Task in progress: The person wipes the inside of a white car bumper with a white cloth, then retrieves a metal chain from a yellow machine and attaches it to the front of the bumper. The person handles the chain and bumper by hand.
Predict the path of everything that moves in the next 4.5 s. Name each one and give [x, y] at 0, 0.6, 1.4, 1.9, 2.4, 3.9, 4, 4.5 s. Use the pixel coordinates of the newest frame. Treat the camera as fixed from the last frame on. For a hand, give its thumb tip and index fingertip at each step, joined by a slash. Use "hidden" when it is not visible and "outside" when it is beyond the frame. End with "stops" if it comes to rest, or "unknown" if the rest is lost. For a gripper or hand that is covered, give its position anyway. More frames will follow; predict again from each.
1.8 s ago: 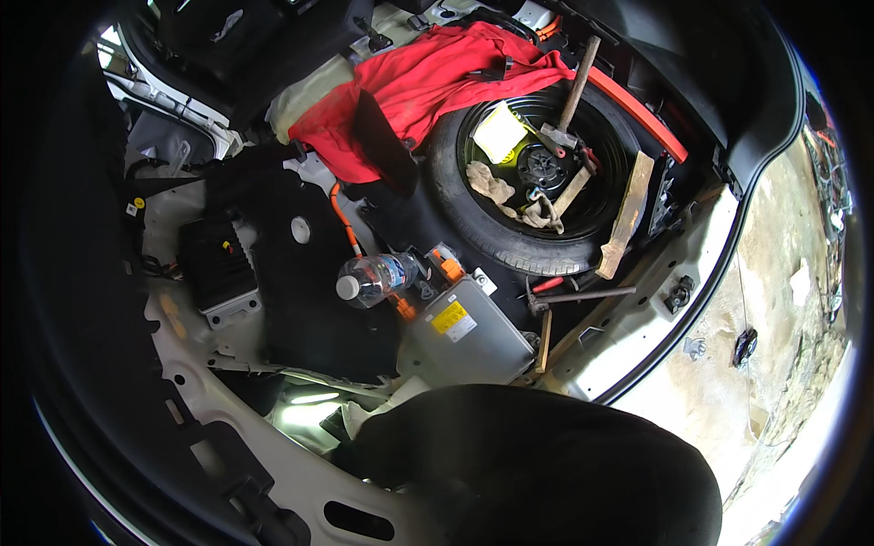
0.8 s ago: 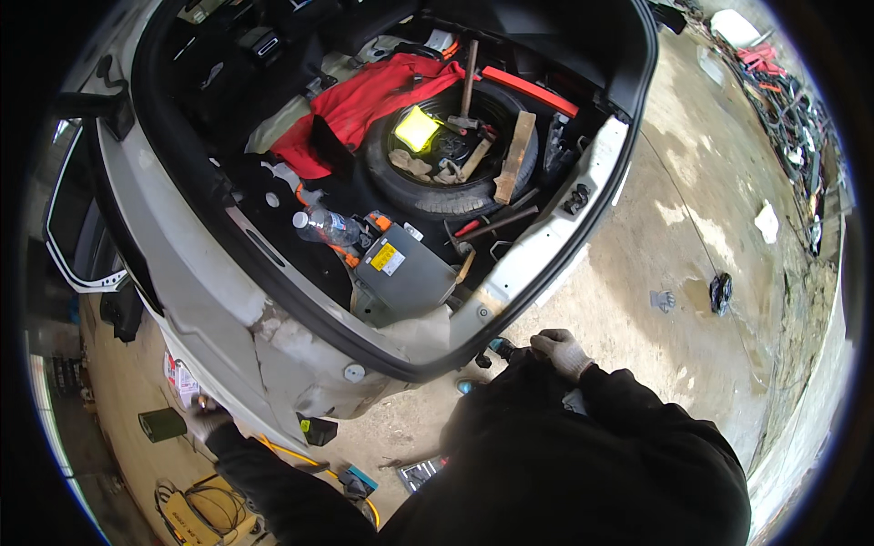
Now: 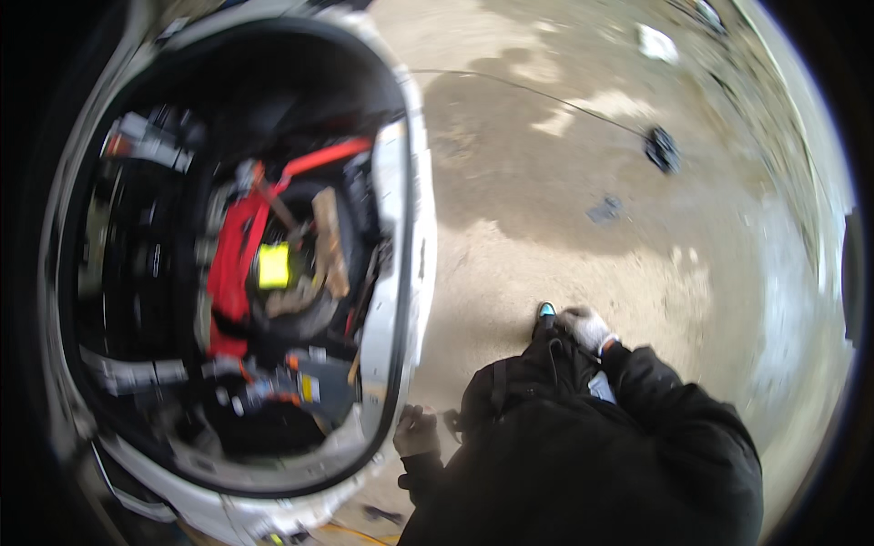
small silver bolt: hidden hidden [571, 533] outside outside outside outside outside
left hand: [411, 415]/[412, 410] [589, 246]/[599, 246] [568, 534]/[572, 540] outside outside outside outside outside
right hand: [557, 316]/[553, 322] [605, 428]/[596, 423] [491, 515]/[492, 507] [426, 516]/[427, 524] outside outside outside outside

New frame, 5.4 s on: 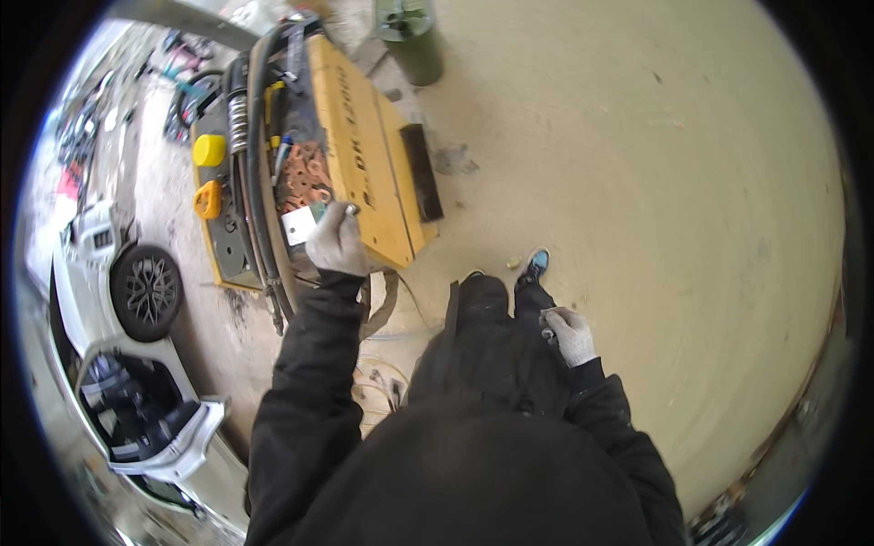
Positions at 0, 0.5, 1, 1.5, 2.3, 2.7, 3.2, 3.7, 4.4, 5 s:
metal chain: hidden hidden hidden hidden hidden hidden [428, 193] [458, 215] [477, 230] [490, 231]
small silver bolt: [351, 209] hidden hidden hidden [353, 278] [357, 277] [361, 277] [350, 270] [430, 259] [473, 253]
left hand: [348, 217]/[355, 210] [376, 265]/[367, 254] [352, 245]/[347, 244] [355, 266]/[349, 269] [358, 265]/[352, 275] [365, 277]/[358, 285] [361, 264]/[359, 274] [351, 258]/[346, 263] [455, 229]/[474, 224] [475, 248]/[487, 244]
right hand: [551, 313]/[544, 316] [421, 172]/[417, 181] [423, 170]/[420, 173] [418, 175]/[418, 177] [435, 203]/[437, 198] [434, 193]/[434, 190] [433, 219]/[435, 213] [477, 205]/[456, 211] [477, 217]/[473, 234] [503, 221]/[505, 229]

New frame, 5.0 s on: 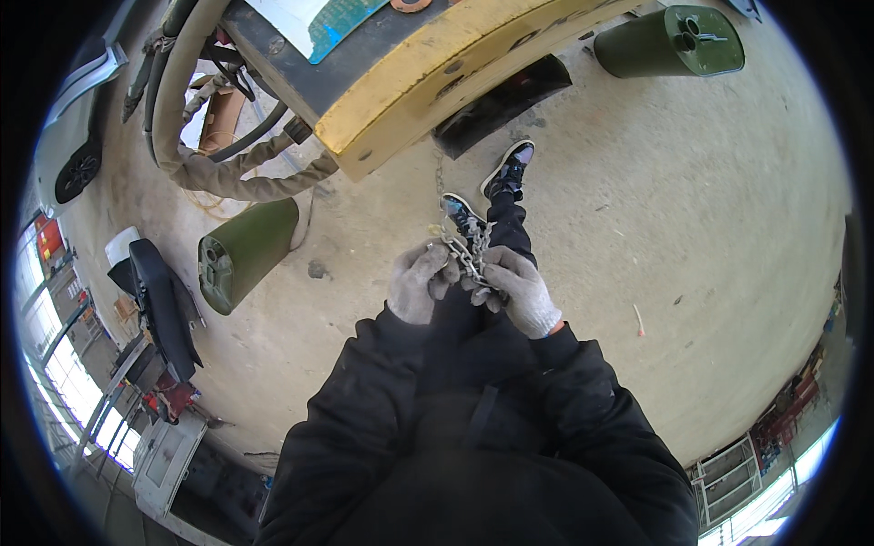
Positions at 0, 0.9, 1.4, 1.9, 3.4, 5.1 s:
metal chain: [468, 253] [470, 262] [449, 256] [449, 253] [446, 264] [722, 382]
small silver bolt: [430, 247] [433, 290] [415, 289] [410, 297] hidden [623, 416]
left hand: [438, 249]/[450, 259] [460, 294]/[456, 283] [437, 281]/[435, 295] [422, 297]/[428, 300] [421, 263]/[434, 282] [666, 445]/[696, 405]
right hand: [489, 264]/[478, 263] [479, 289]/[473, 284] [459, 275]/[452, 277] [444, 297]/[448, 297] [472, 301]/[473, 279] [725, 409]/[705, 378]

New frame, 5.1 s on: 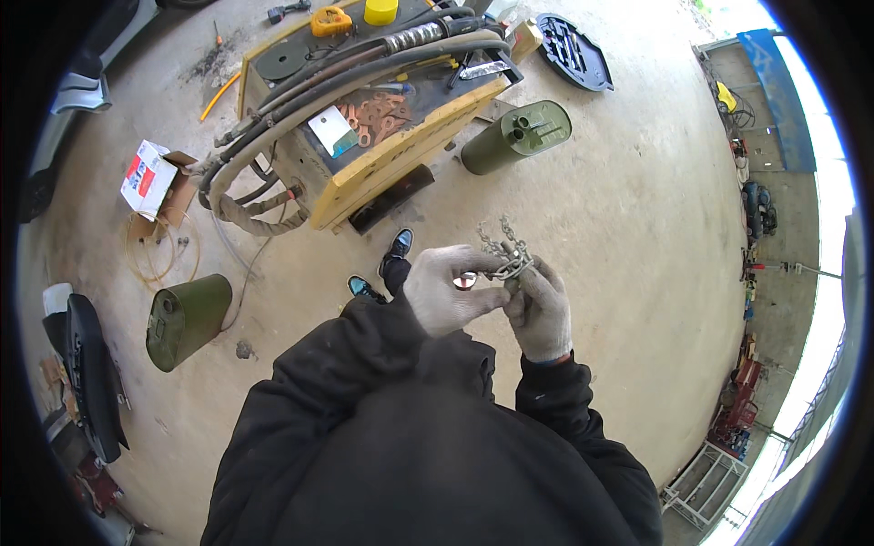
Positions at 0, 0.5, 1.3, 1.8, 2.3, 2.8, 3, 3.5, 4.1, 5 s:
metal chain: [508, 254] [474, 251] [408, 302] [422, 309] [427, 344] [422, 325] [421, 323] [410, 331] [419, 314] hidden
small silver bolt: [462, 283] [430, 299] [390, 327] [431, 353] [430, 382] [428, 376] [429, 372] [415, 374] [426, 377] hidden
dark metal tool: hidden hidden hidden hidden [377, 205] [395, 195] [403, 191] [410, 186] [393, 188] hidden
left hand: [495, 292]/[500, 270] [460, 301]/[460, 297] [411, 315]/[414, 315] [446, 340]/[445, 335] [443, 372]/[444, 367] [440, 366]/[440, 363] [438, 360]/[441, 362] [426, 358]/[429, 362] [433, 360]/[440, 367] [465, 345]/[462, 329]
right hand: [524, 270]/[507, 266] [485, 246]/[472, 241] [420, 309]/[421, 313] [374, 221]/[359, 210] [407, 197]/[413, 186] [373, 223]/[370, 213] [420, 193]/[418, 188] [441, 187]/[432, 178] [435, 348]/[431, 339] [463, 360]/[459, 351]

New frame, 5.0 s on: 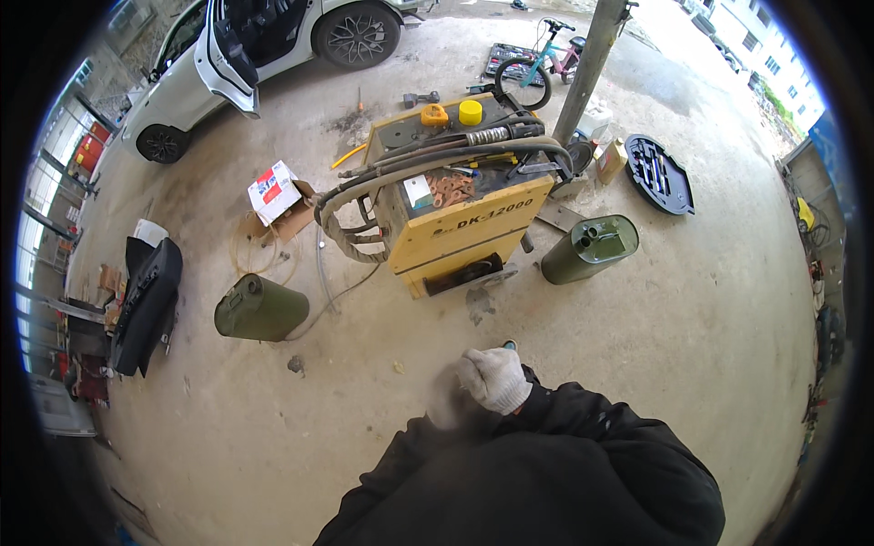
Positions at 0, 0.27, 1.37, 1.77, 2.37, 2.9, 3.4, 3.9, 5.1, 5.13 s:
metal chain: hidden hidden [671, 286] [716, 258] [727, 236] [742, 210] [738, 198] [731, 181] [731, 171] [731, 170]
left hand: [474, 384]/[477, 372] [464, 359]/[484, 361] [665, 279]/[671, 286] [718, 263]/[718, 267] [724, 238]/[725, 241] [740, 203]/[742, 210] [738, 194]/[737, 196] [729, 177]/[731, 184] [728, 168]/[730, 172] [729, 167]/[730, 171]
right hand: [461, 380]/[461, 374] [477, 359]/[481, 356] [688, 267]/[684, 274] [732, 245]/[723, 254] [738, 225]/[731, 233] [746, 201]/[745, 205] [739, 192]/[737, 200] [734, 178]/[732, 185] [736, 167]/[732, 171] [736, 167]/[732, 171]

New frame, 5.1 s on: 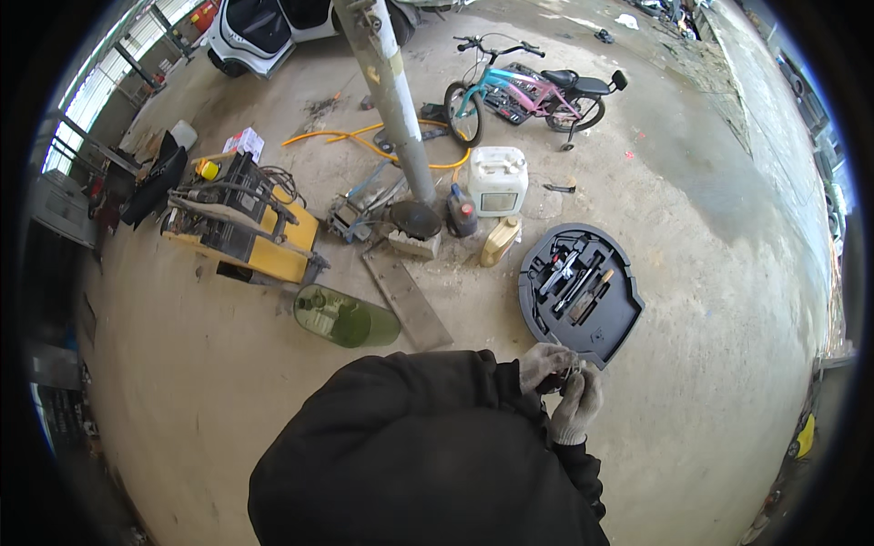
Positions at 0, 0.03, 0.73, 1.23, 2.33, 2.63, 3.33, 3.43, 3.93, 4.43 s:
metal chain: [569, 371] [569, 370] [562, 362] [580, 356] [581, 358] [579, 359] [577, 365] [571, 365] [579, 369] [570, 366]
left hand: [572, 362]/[573, 371] [572, 363]/[575, 370] [554, 330]/[572, 360] [571, 348]/[575, 360] [570, 342]/[574, 360] [571, 344]/[576, 364] [567, 349]/[575, 366] [566, 349]/[575, 366] [572, 347]/[578, 373] [568, 353]/[570, 370]
right hand: [578, 375]/[571, 374] [580, 375]/[572, 373] [585, 364]/[574, 362] [590, 361]/[580, 362] [583, 365]/[577, 364] [582, 368]/[576, 367] [580, 374]/[576, 372] stops

